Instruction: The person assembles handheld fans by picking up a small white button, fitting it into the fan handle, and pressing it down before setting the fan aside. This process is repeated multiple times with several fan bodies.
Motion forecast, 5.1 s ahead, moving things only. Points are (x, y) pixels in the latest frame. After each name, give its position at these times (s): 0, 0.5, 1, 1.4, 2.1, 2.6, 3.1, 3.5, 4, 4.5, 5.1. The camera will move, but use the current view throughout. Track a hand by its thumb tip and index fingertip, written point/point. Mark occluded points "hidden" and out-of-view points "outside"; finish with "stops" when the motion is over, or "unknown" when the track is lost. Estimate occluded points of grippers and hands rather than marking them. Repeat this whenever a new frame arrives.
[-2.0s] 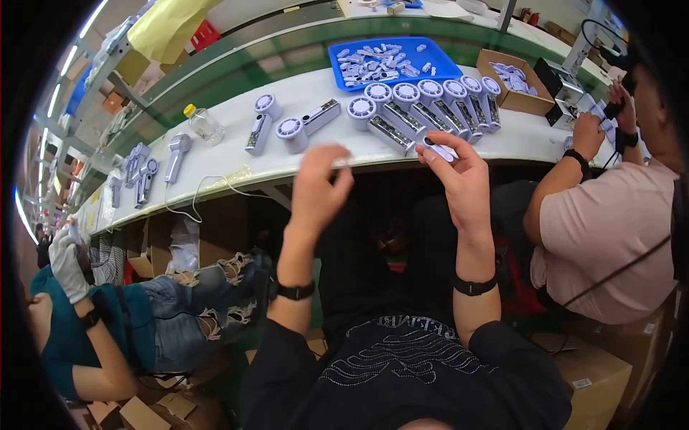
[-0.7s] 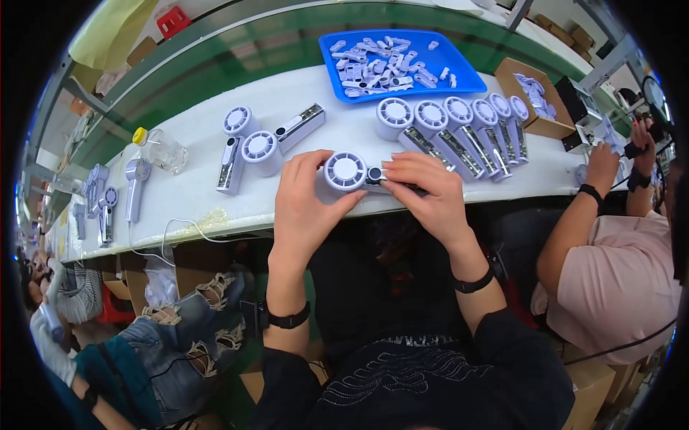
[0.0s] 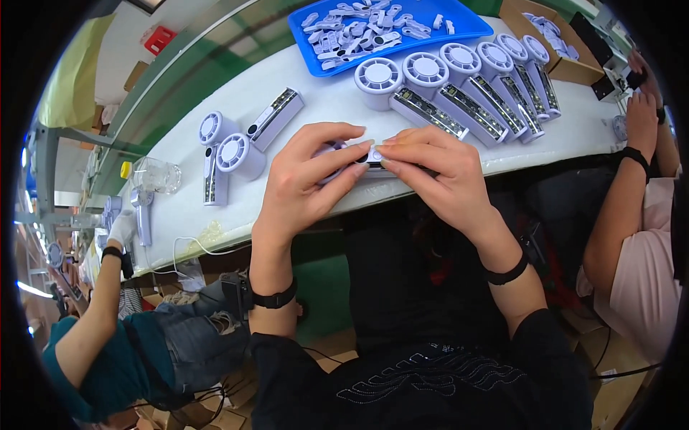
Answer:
lavender handheld fan body: (364, 167) (366, 169) (364, 170) (363, 170) (360, 169) (363, 168) (357, 166) (359, 171) (363, 163) (376, 134) (352, 163)
small white button piece with black circle: (374, 156) (373, 162) (376, 161) (374, 161) (370, 160) (376, 159) (368, 155) (368, 159) (372, 154) (374, 130) (372, 151)
left hand: (361, 168)/(364, 149) (357, 175)/(361, 158) (363, 178)/(363, 153) (365, 181)/(360, 154) (366, 181)/(356, 149) (365, 183)/(364, 148) (362, 175)/(348, 129) (363, 178)/(358, 146) (368, 173)/(362, 145) (383, 157)/(357, 125) (366, 174)/(351, 142)
right hand: (392, 166)/(381, 149) (390, 167)/(383, 152) (392, 167)/(385, 153) (390, 165)/(384, 152) (388, 166)/(376, 150) (391, 170)/(390, 146) (382, 167)/(372, 148) (386, 167)/(376, 153) (383, 161)/(376, 141) (384, 125)/(377, 114) (376, 163)/(365, 151)

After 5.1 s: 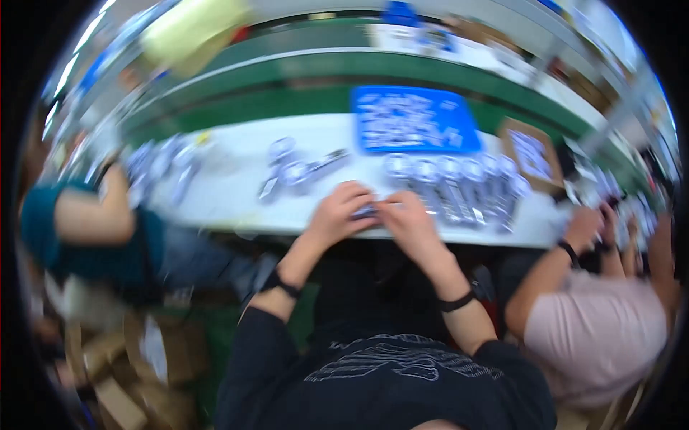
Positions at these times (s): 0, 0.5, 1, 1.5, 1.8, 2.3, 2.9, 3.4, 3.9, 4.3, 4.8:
lavender handheld fan body: (368, 212) (374, 222) (375, 216) (399, 209) (400, 201) (404, 200) (405, 210) (372, 217) stops
left hand: (372, 222)/(372, 199) (369, 231)/(372, 211) (373, 224)/(374, 202) (394, 213)/(393, 202) (394, 204)/(395, 196) (399, 204)/(401, 199) (392, 214)/(394, 208) (362, 219)/(367, 208) (369, 229)/(370, 210) stops
right hand: (382, 217)/(378, 207) (387, 234)/(381, 220) (390, 221)/(384, 210) (409, 205)/(402, 197) (408, 201)/(403, 193) (405, 203)/(404, 193) (412, 210)/(411, 202) (383, 224)/(385, 215) (388, 230)/(386, 220) (391, 229)/(386, 217) (387, 232)/(391, 216)

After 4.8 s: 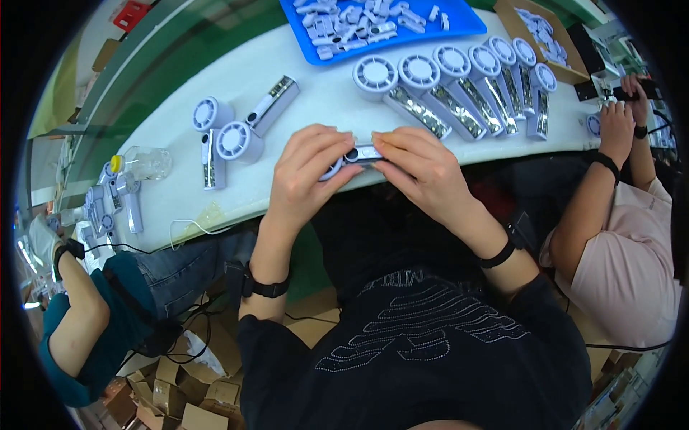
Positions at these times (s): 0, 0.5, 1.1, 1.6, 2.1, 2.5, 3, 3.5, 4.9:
lavender handheld fan body: (353, 161) (350, 157) (352, 159) (357, 161) (358, 161) (352, 160) (354, 160) (352, 163) (317, 155)
left hand: (356, 169)/(350, 142) (352, 166)/(352, 135) (353, 167)/(350, 133) (349, 161)/(352, 142) (346, 162)/(351, 148) (344, 161)/(348, 149) (346, 164)/(352, 145) (345, 166)/(351, 146) (325, 165)/(317, 136)
right hand: (380, 167)/(379, 145) (378, 166)/(376, 143) (376, 156)/(371, 141) (377, 161)/(367, 145) (378, 165)/(368, 151) (374, 166)/(368, 153) (374, 164)/(365, 150) (374, 164)/(364, 152) (332, 165)/(332, 156)

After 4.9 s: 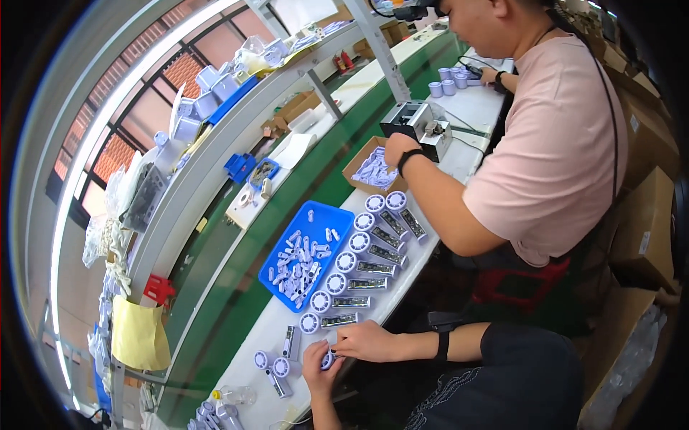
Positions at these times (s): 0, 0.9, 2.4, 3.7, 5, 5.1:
left hand: (343, 358)/(326, 346) (345, 361)/(326, 352) (333, 367)/(329, 358) (340, 372)/(331, 360) stops
right hand: (340, 356)/(338, 352) (345, 356)/(340, 354) (343, 356)/(336, 355) (350, 357)/(338, 357) (356, 361)/(340, 353) (355, 361)/(339, 353)

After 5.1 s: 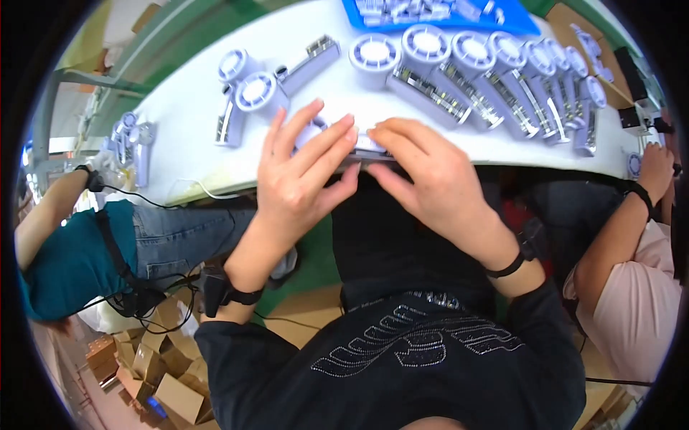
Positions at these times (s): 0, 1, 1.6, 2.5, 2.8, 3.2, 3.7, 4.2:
lavender handheld fan body: (355, 150) (359, 128) (366, 176) (372, 197) (360, 166) (394, 131) (400, 157) (400, 175)
small white button piece with black circle: (364, 141) (381, 136) (399, 198) hidden hidden (407, 158) (398, 190) (389, 218)
left hand: (342, 168)/(353, 135) (367, 160)/(311, 108) (397, 205)/(398, 127) (344, 158)/(349, 119) (314, 126)/(318, 90) (303, 119)/(308, 82) (407, 178)/(391, 154) (380, 210)/(396, 164)
right hand: (384, 171)/(378, 138) (383, 159)/(383, 124) (392, 199)/(405, 153) (392, 187)/(404, 195) (383, 171)/(392, 167) (378, 206)/(363, 172) (374, 210)/(395, 161) (375, 247)/(365, 177)

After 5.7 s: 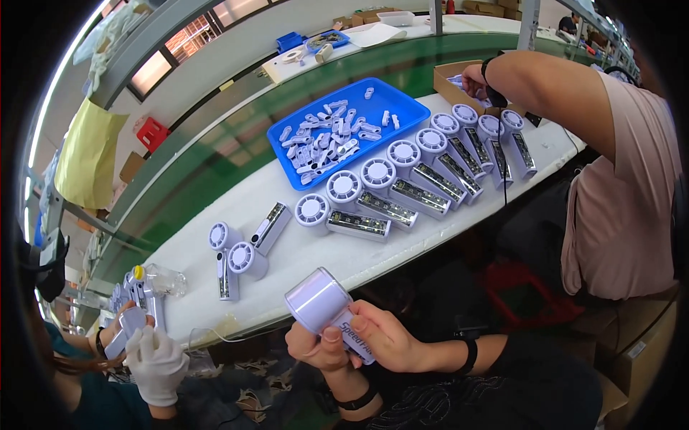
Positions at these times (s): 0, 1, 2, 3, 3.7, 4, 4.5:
lavender handheld fan body: (333, 316) (374, 265) (306, 252) (306, 253) (321, 275) (322, 274) (310, 275)
small white button piece with black circle: hidden (361, 349) (273, 250) (340, 265) (323, 263) (324, 266) (310, 265)
left hand: (331, 334)/(329, 304) (336, 347)/(347, 327) (270, 247)/(271, 248) (316, 260)/(293, 248) (313, 278)/(310, 258) (314, 278)/(314, 265) (311, 274)/(303, 262)
right hand: (350, 320)/(334, 323) (373, 290)/(361, 293) (321, 261)/(318, 241) (350, 278)/(346, 258) (334, 266)/(326, 257) (335, 269)/(327, 260) (324, 268)/(314, 258)

